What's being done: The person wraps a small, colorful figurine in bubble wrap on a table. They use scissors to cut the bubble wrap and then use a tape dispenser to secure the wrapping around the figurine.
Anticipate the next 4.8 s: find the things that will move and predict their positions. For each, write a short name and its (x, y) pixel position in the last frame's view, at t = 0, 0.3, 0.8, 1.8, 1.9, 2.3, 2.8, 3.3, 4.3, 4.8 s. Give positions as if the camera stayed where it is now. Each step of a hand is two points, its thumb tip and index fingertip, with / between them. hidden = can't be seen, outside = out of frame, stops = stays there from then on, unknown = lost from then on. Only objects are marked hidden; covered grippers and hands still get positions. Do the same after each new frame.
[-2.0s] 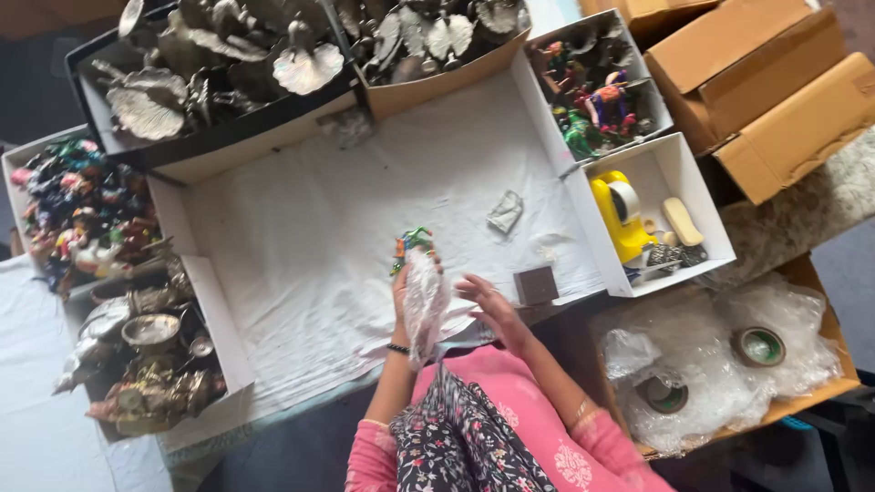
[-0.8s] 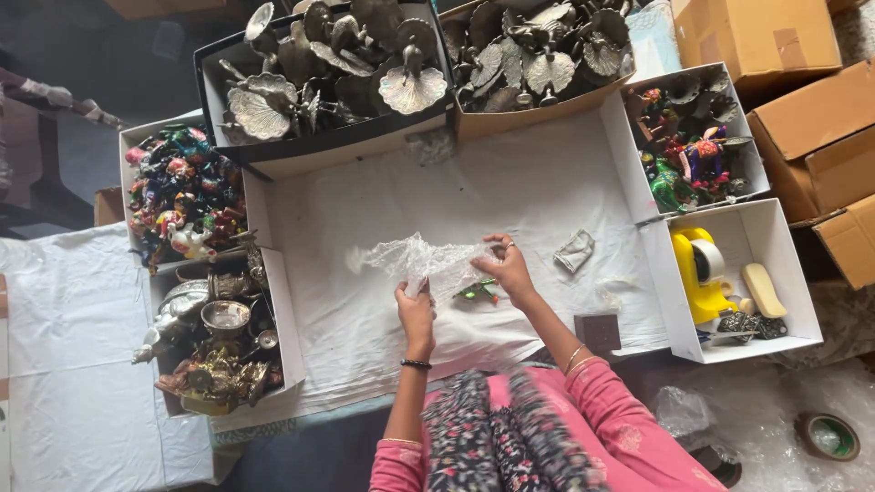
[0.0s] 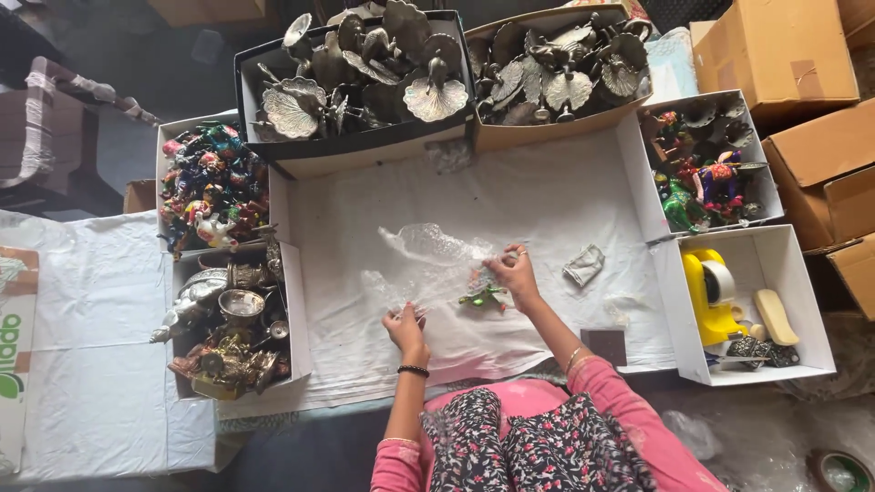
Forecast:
small green painted figurine: (484, 291) (484, 291) (484, 291) (484, 291) (484, 291) (484, 291) (484, 291) (537, 249) (484, 221) (480, 228)
clear bubble wrap sheet: (429, 267) (431, 253) (442, 259) (428, 287) (425, 286) (442, 299) (433, 295) (443, 280) (445, 277) (454, 283)
left hand: (409, 302)/(400, 307) (402, 300)/(396, 306) (403, 310)/(414, 315) (469, 277)/(469, 266) (460, 282)/(464, 272) (445, 272)/(422, 254) (453, 280)/(452, 257) (478, 284)/(467, 249) (479, 275)/(485, 258) (483, 313)/(487, 296)
right hand: (487, 262)/(500, 252) (496, 242)/(500, 238) (481, 257)/(489, 216) (465, 301)/(480, 282) (472, 306)/(477, 291) (500, 317)/(507, 297) (486, 270)/(500, 248) (486, 254)/(491, 251) (483, 248)/(476, 216) (478, 250)/(476, 222)

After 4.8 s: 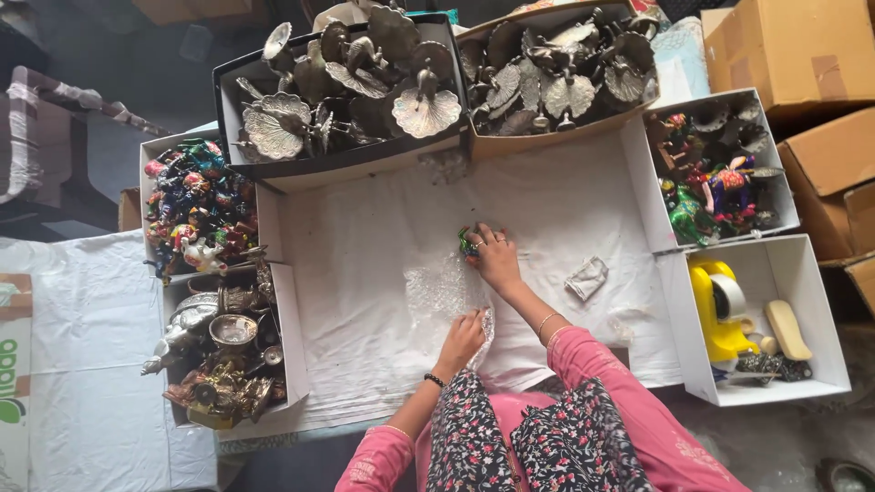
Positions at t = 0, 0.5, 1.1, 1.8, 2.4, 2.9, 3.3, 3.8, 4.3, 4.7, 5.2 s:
small green painted figurine: (470, 243) (476, 243) (514, 224) (493, 227) (487, 224) (484, 241) (492, 244) stops
clear bubble wrap sheet: (446, 298) (438, 302) (450, 298) (450, 274) (445, 274) (444, 275) (441, 269) (455, 286) (457, 293) (460, 287) (471, 285)
left hand: (476, 328)/(480, 310) (461, 333)/(469, 318) (491, 306)/(474, 263) (476, 246)/(474, 224) (481, 274)/(460, 234) (469, 270)/(469, 249) (474, 321)/(485, 306) (495, 353)/(501, 335) (513, 361)/(512, 326) (527, 346)/(522, 313) (546, 350)/(542, 320)
right hand: (470, 264)/(466, 235) (490, 326)/(483, 301) (506, 240)/(519, 224) (488, 243)/(503, 223) (484, 244)/(497, 218) (485, 261)/(492, 231) (507, 297)/(481, 281) (543, 341)/(524, 323) (538, 331)/(540, 327) (573, 331)/(571, 329) (746, 372)/(748, 367)

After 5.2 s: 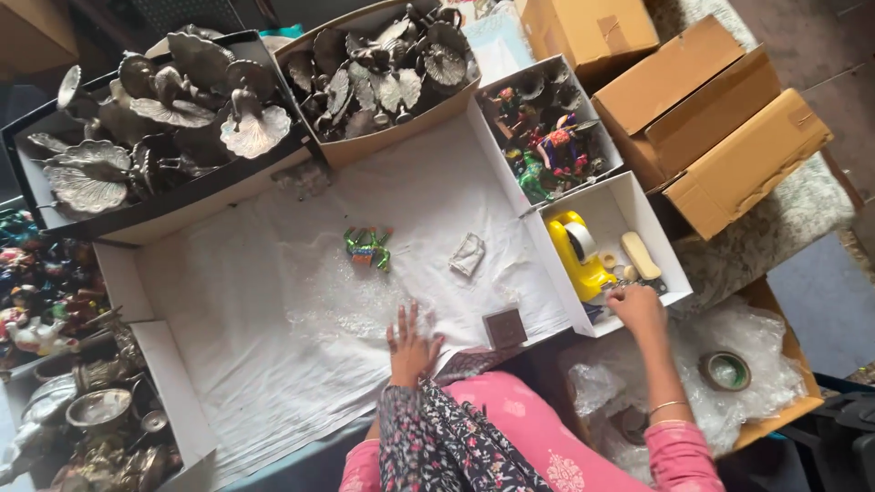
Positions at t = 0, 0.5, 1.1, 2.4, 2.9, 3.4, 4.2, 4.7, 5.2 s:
clear bubble wrap sheet: (353, 298) (361, 301) (366, 300) (371, 298) (372, 296) (376, 304) (377, 301) stops
blue-handled scissors: (615, 295) (599, 305) (507, 271) (461, 401) (396, 362) (395, 363) (392, 364) (400, 352) (402, 345)
left hand: (442, 337)/(431, 310) (449, 341)/(439, 334) (450, 341)/(442, 331) (444, 315)/(445, 311) (448, 327)/(447, 315) (451, 332)/(449, 322) stops
right hand: (610, 298)/(612, 293) (593, 321)/(593, 303) (521, 276)/(513, 266) (456, 405)/(462, 401) (393, 372)/(398, 392) (380, 382)/(391, 392) (390, 369)/(382, 378) (403, 372)/(391, 375) (403, 364)/(391, 364)

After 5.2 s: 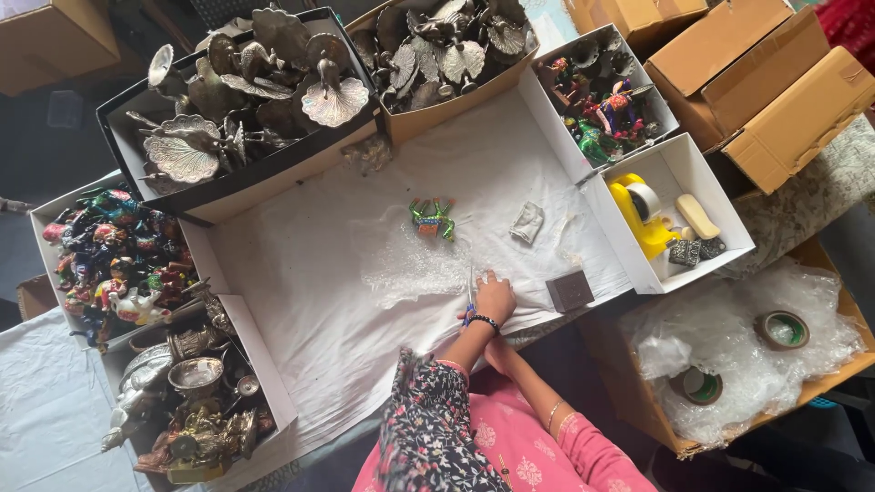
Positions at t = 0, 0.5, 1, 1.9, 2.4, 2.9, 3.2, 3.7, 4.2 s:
clear bubble wrap sheet: (424, 264) (424, 263) (429, 261) (422, 256) (425, 243) (426, 233) stops
blue-handled scissors: (470, 301) (468, 300) (468, 293) (466, 293) (467, 274) (512, 310) (570, 279) (592, 244) (595, 248)
small bubble wrap offcut: hidden hidden hidden hidden hidden (509, 263) (525, 278) (524, 237) (623, 156)
left hand: (512, 288)/(506, 284) (513, 283)/(507, 281) (513, 280)/(508, 280) (510, 273)/(505, 276) (507, 257)/(502, 262) (488, 251)/(501, 250) (515, 265)/(521, 269) (554, 247)/(551, 243) (622, 156)/(625, 150)
right hand: (474, 318)/(461, 319) (475, 307)/(461, 314) (465, 299)/(454, 303) (469, 306)/(462, 300) (472, 279)/(462, 280) (510, 318)/(507, 318) (561, 282)/(561, 278) (597, 254)/(599, 237) (593, 257)/(601, 244)

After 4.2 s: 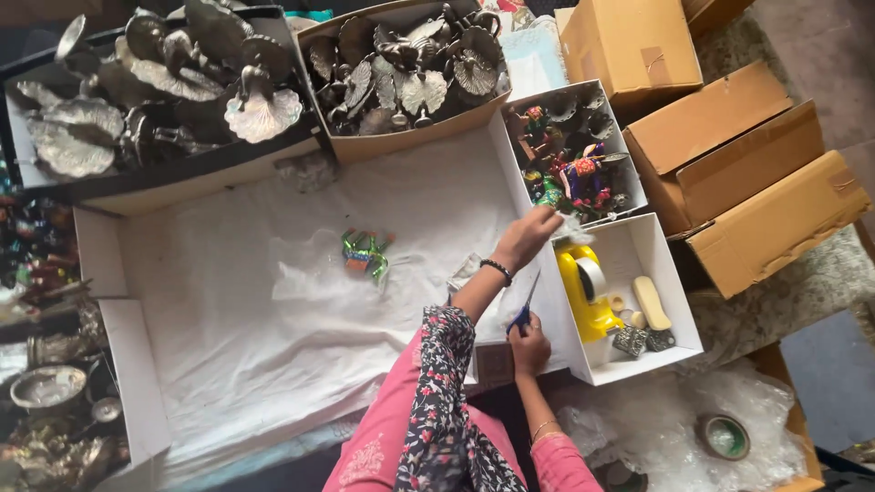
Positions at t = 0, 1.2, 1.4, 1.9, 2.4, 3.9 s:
clear bubble wrap sheet: (328, 271) (328, 271) (328, 271) (318, 294) (307, 292) (314, 301)
blue-handled scissors: (524, 313) (509, 304) (509, 297) (472, 272) (461, 255) (410, 269)
small bubble wrap offcut: (562, 224) (533, 213) stops
left hand: (548, 229)/(553, 223) (528, 233)/(537, 219) (491, 248)/(504, 227) (343, 341)/(339, 320) (335, 341)/(340, 327) (360, 337)/(363, 330)
right hand: (516, 323)/(528, 311) (507, 309)/(518, 294) (505, 309)/(516, 295) (480, 291)/(486, 271) (480, 262)/(483, 251) (355, 279)/(363, 252)

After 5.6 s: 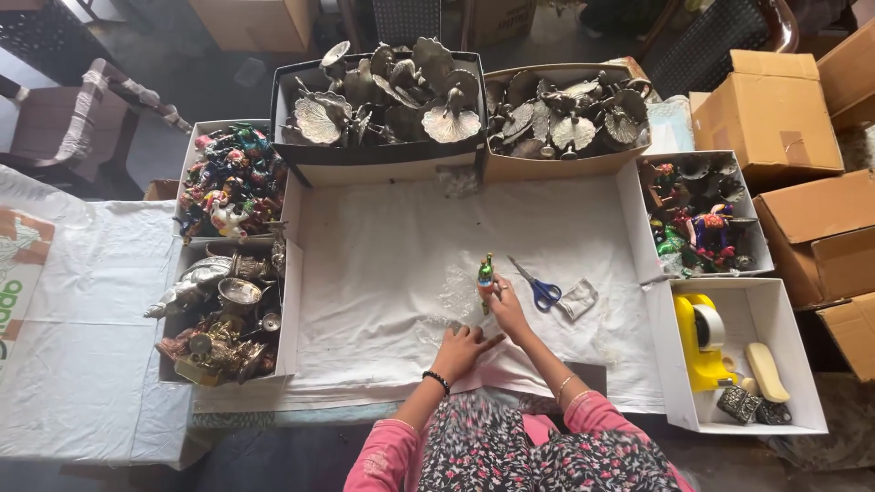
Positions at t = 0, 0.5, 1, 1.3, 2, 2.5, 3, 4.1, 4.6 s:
small green painted figurine: (485, 280) (478, 288) (478, 304) (479, 298) (480, 302) (475, 304) (475, 298) (477, 272) (470, 287)
left hand: (476, 352)/(504, 334) (487, 347)/(480, 323) (464, 342)/(470, 344) (466, 352)/(468, 355) (462, 354)/(468, 350) (467, 354)/(464, 339) (458, 347)/(466, 345) (479, 341)/(474, 332) (477, 331)/(447, 295)
right hand: (486, 289)/(492, 271) (484, 308)/(484, 277) (489, 318)/(484, 298) (486, 313)/(487, 294) (483, 325)/(486, 297) (481, 325)/(479, 298) (474, 311)/(475, 295) (469, 287)/(482, 271) (464, 302)/(472, 282)

